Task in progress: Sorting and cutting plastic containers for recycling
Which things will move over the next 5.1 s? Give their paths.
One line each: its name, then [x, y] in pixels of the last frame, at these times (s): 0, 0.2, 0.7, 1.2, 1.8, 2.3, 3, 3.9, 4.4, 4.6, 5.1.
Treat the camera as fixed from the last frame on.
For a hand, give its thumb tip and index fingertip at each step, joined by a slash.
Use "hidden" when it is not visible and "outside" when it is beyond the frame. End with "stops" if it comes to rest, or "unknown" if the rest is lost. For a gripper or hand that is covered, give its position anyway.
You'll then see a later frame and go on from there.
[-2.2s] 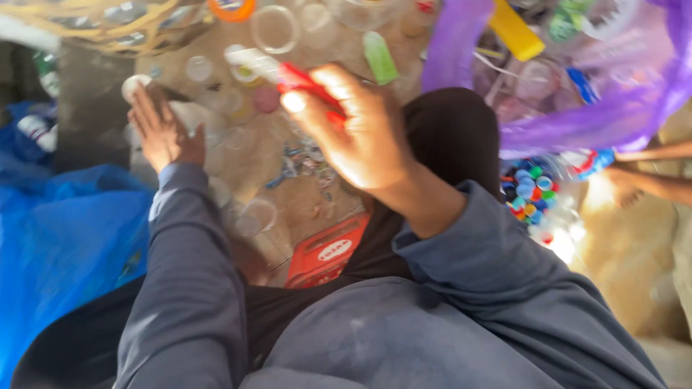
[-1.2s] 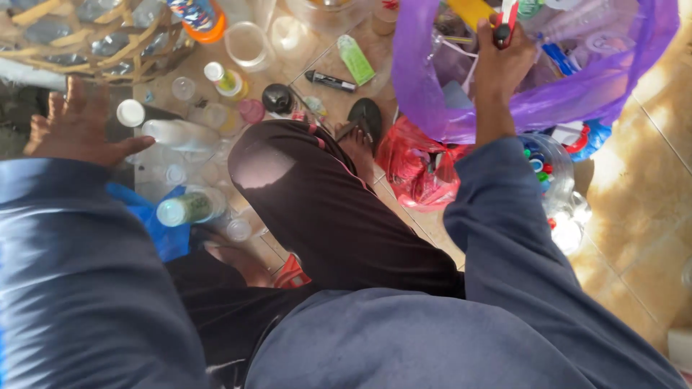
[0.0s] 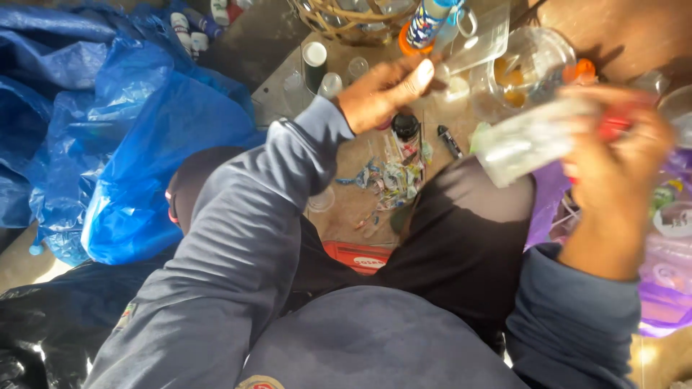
red utility knife: [611, 124] [485, 97] [447, 107] [478, 88] [495, 94] [512, 94] [469, 122] [456, 134] [436, 142] [434, 141] [430, 144]
clear plastic cup: [524, 146] [429, 148] [395, 96] [424, 97] [436, 108] [459, 103] [414, 124] [385, 92] [390, 105] stops
clear plastic cup: [546, 135] [438, 133] [381, 81] [399, 92] [388, 117] hidden hidden hidden hidden hidden hidden
left hand: [425, 76]/[443, 57] [446, 117]/[464, 79] [382, 42]/[388, 60] [399, 99]/[413, 39] [392, 140]/[403, 81] [389, 182]/[404, 88] [427, 143]/[420, 93] [379, 100]/[387, 56] [384, 103]/[389, 67] [388, 87]/[398, 67] [385, 112]/[396, 72]
right hand: [580, 127]/[592, 103] [455, 113]/[466, 86] [411, 112]/[437, 98] [443, 88]/[456, 84] [460, 96]/[473, 94] [483, 92]/[502, 105] [443, 129]/[459, 119] [443, 139]/[452, 128] [434, 141]/[441, 126] [437, 138]/[445, 124] [435, 137]/[439, 123]

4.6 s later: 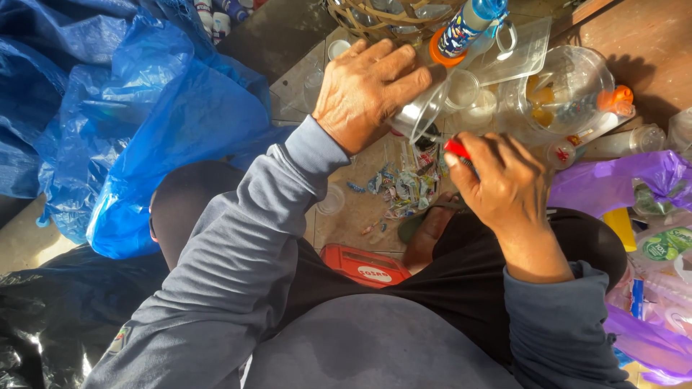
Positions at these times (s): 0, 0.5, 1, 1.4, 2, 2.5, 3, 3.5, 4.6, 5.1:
red utility knife: [456, 149] [452, 152] [456, 147] [454, 150] [515, 130] [461, 149] [471, 144] [436, 171] [565, 129] [535, 138]
clear plastic cup: [415, 109] [417, 112] [412, 114] [410, 111] [417, 109] [417, 164] [409, 129] [413, 119] [450, 170] [460, 128]
left hand: [416, 89]/[430, 69] [408, 114]/[426, 74] [417, 113]/[425, 75] [412, 115]/[419, 70] [415, 136]/[429, 73] [411, 200]/[432, 128] [391, 138]/[418, 92] [422, 95]/[427, 83] [440, 164]/[455, 159] [450, 158]/[473, 94]
right hand: [460, 146]/[471, 132] [459, 145]/[465, 131] [459, 147]/[463, 132] [458, 147]/[464, 133] [497, 138]/[498, 124] [444, 143]/[460, 147] [460, 149]/[478, 135] [430, 177]/[453, 174] [548, 125]/[553, 128] [508, 143]/[519, 115]

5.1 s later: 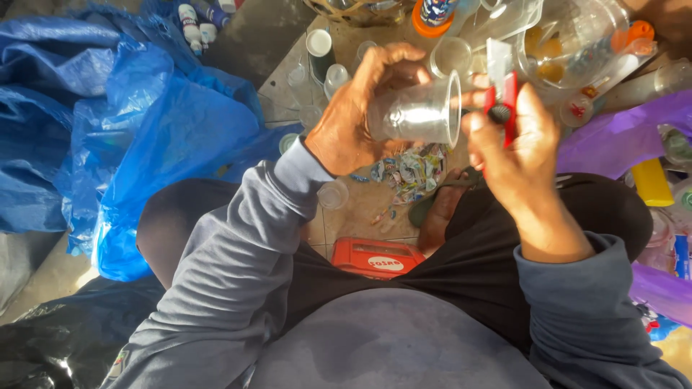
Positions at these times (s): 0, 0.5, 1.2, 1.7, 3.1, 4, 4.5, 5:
red utility knife: [501, 106] [490, 116] [412, 160] [406, 165] [407, 169] [411, 136] [457, 118] [483, 79]
clear plastic cup: [416, 111] [386, 116] [309, 99] [329, 73] hidden [352, 73] [406, 123] [369, 60]
left hand: [416, 143]/[419, 74] [408, 141]/[407, 84] [371, 73]/[365, 53] [368, 61]/[355, 50] [366, 50]/[348, 67] [360, 63]/[350, 55] [416, 150]/[403, 91] [371, 83]/[362, 19]
right hand: [471, 118]/[481, 84] [457, 123]/[475, 100] [413, 170]/[414, 153] [407, 165]/[391, 162] [409, 174]/[392, 172] [419, 151]/[418, 145] [419, 150]/[445, 89] [448, 106]/[468, 55]

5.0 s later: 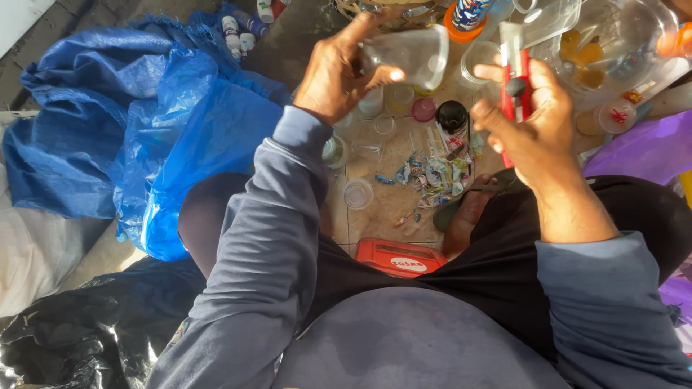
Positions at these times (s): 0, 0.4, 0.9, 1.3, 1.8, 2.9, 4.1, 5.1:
red utility knife: [516, 84] [544, 69] [562, 70] [575, 72] [594, 84] [576, 90] [459, 118] [431, 143]
clear plastic cup: [405, 58] [370, 80] [372, 78] [369, 72] [369, 72] [369, 72] [369, 72] hidden
clear plastic cup: [365, 149] [365, 149] [365, 149] [365, 149] hidden hidden [420, 148] [398, 95]
left hand: [401, 87]/[396, 25] [366, 86]/[369, 67] [363, 84]/[371, 80] [378, 99]/[380, 49] [378, 151]/[380, 143] [377, 142]/[380, 135] [411, 183]/[425, 132] [407, 95]/[395, 56]
right hand: [478, 110]/[501, 60] [506, 79]/[535, 51] [521, 79]/[553, 57] [533, 69]/[556, 54] [551, 78]/[582, 62] [531, 92]/[568, 71] [424, 133]/[443, 100] [434, 154]/[436, 139]

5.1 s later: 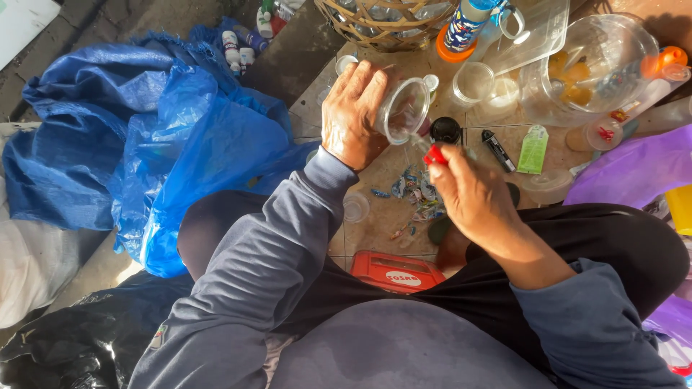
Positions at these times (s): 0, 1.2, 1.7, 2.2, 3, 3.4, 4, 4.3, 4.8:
red utility knife: [434, 156] [428, 146] [428, 149] [429, 151] [433, 149] [468, 145] [454, 155] [493, 145] [453, 175]
clear plastic cup: [401, 110] [391, 97] [390, 98] [391, 102] [391, 104] [409, 112] [408, 139] [409, 140] [415, 169]
left hand: [410, 110]/[398, 73] [416, 106]/[386, 70] [401, 90]/[378, 68] [402, 97]/[382, 72] [405, 103]/[381, 74] [426, 138]/[398, 80] [425, 177]/[424, 123] [426, 179]/[425, 118] [425, 208]/[436, 148]
right hand: [437, 166]/[439, 152] [424, 166]/[425, 152] [428, 166]/[435, 144] [426, 166]/[432, 142] [433, 163]/[438, 139] [457, 153]/[466, 128] [459, 156]/[455, 134] [473, 150]/[473, 128] [420, 193]/[426, 162]

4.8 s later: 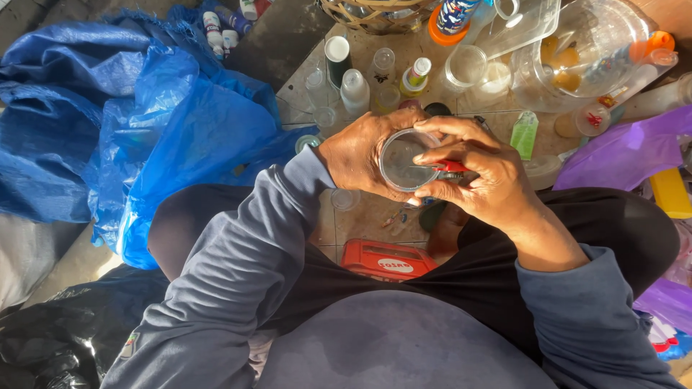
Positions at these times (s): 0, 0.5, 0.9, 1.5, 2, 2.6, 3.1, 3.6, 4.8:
red utility knife: [449, 166] [440, 150] [445, 151] [448, 141] [444, 146] [436, 159] [444, 144] [445, 138] [450, 149]
clear plastic cup: [409, 160] [391, 107] [391, 114] [389, 115] [393, 116] [394, 128] [394, 122] [391, 119] [387, 121]
left hand: [419, 201]/[431, 139] [392, 106]/[389, 70] [401, 116]/[391, 82] [407, 126]/[393, 93] [402, 126]/[393, 89] [401, 133]/[393, 102] [405, 119]/[395, 97] [407, 109]/[393, 93] [400, 130]/[386, 92]
right hand: [414, 185]/[421, 153] [440, 159]/[438, 135] [448, 151]/[444, 130] [455, 142]/[450, 125] [452, 148]/[445, 127] [455, 153]/[444, 136] [455, 148]/[446, 129] [456, 143]/[448, 125] [461, 148]/[453, 130]

